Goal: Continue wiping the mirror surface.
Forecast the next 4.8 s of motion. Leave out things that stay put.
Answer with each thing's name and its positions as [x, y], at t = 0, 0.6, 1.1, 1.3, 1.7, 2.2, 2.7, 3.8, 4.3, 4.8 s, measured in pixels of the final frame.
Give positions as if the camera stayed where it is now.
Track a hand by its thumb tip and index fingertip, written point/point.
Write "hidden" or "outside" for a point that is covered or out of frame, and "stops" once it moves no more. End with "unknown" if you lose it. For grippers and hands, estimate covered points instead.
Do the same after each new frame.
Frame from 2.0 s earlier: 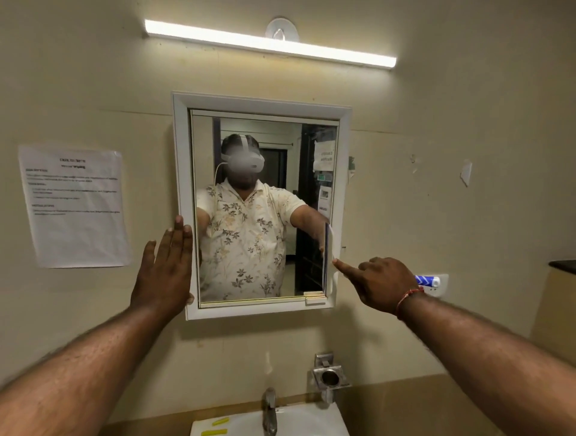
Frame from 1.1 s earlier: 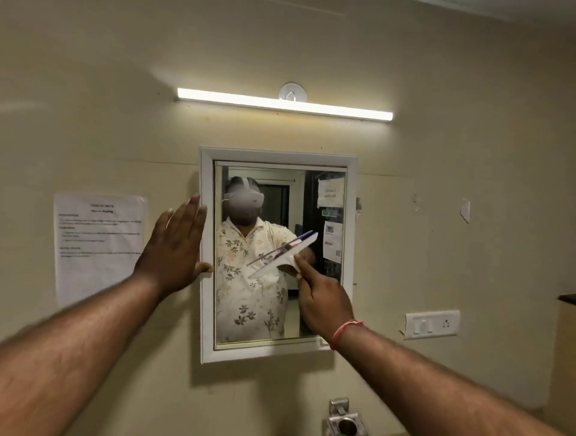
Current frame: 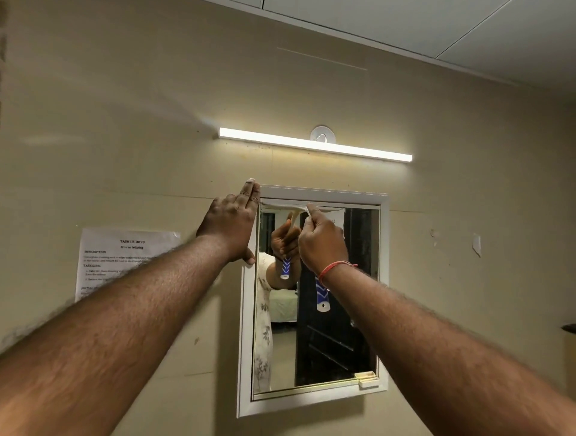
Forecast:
white squeegee with blue patterned handle: [306, 227] [305, 234] [301, 281] [301, 286] [299, 332] [298, 372] [296, 410] [342, 228] [337, 223] [336, 229]
left hand: [260, 262]/[254, 179] [258, 270]/[254, 190] [257, 323]/[251, 235] [257, 342]/[250, 252] [256, 371]/[248, 281] [248, 429]/[246, 339] outside/[244, 363] [254, 249]/[264, 172] [251, 254]/[262, 175] [255, 258]/[263, 175]
right hand: [310, 215]/[310, 201] [305, 230]/[306, 209] [301, 282]/[305, 254] [300, 289]/[305, 262] [300, 342]/[306, 308] [298, 385]/[306, 348] [298, 427]/[303, 388] [341, 215]/[338, 202] [337, 210]/[336, 195] [334, 221]/[335, 203]

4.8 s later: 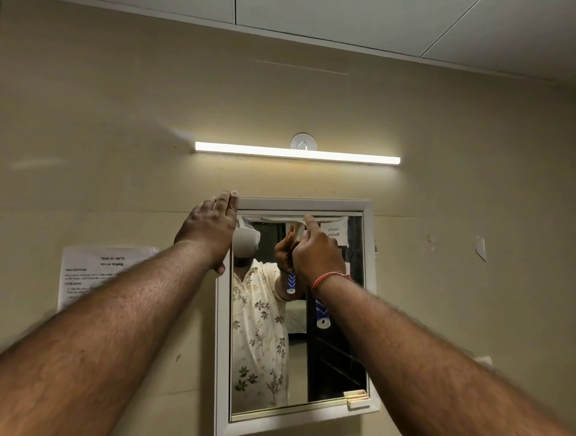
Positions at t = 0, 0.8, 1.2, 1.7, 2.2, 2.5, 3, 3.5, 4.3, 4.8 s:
white squeegee with blue patterned handle: [309, 239] [304, 247] [308, 297] [311, 379] [312, 428] [314, 427] outside [334, 262] [334, 234] [335, 236]
left hand: [225, 272]/[230, 187] [229, 279]/[229, 189] [227, 314]/[226, 224] [235, 406]/[224, 310] outside/[221, 340] outside/[224, 341] [227, 430]/[218, 337] [238, 312]/[220, 224] [228, 316]/[222, 228] [226, 323]/[222, 233]
right hand: [305, 231]/[308, 212] [299, 241]/[300, 221] [304, 298]/[307, 270] [309, 391]/[313, 352] outside/[312, 401] outside/[313, 399] outside/[338, 412] [335, 251]/[334, 235] [331, 223]/[334, 208] [332, 224]/[334, 209]

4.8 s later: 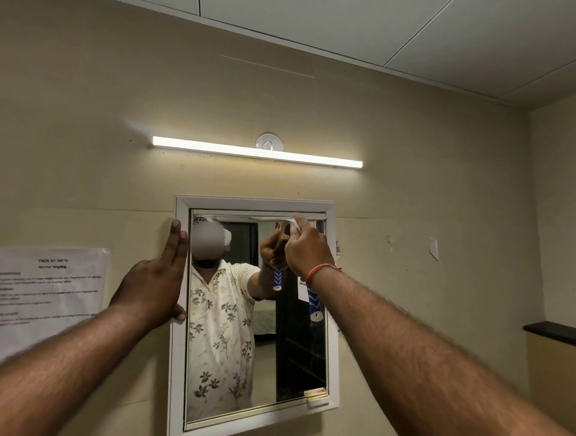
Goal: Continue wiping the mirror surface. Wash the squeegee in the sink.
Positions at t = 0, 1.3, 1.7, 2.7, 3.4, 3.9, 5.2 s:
white squeegee with blue patterned handle: [297, 237] [296, 288] [297, 349] [298, 423] outside outside hidden
left hand: [182, 327]/[179, 234] [169, 377]/[180, 271] outside/[181, 326] outside/[172, 412] outside outside unknown
right hand: [294, 225]/[297, 210] [295, 284]/[297, 261] [294, 349]/[298, 323] [296, 419]/[298, 394] outside outside unknown

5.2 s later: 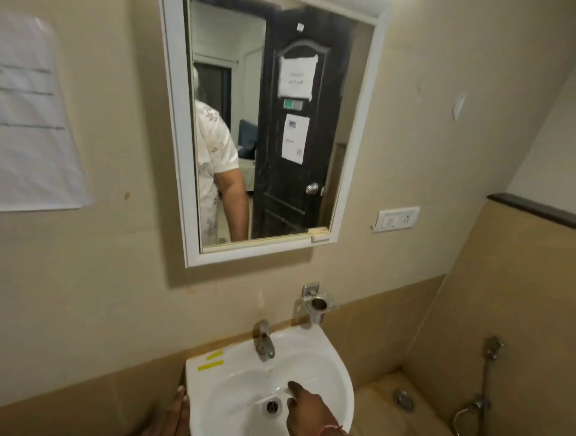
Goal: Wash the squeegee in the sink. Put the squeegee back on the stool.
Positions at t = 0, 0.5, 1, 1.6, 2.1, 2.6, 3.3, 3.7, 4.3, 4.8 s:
white squeegee with blue patterned handle: hidden hidden [312, 247] [294, 115] [258, 80] [117, 194] outside outside outside outside

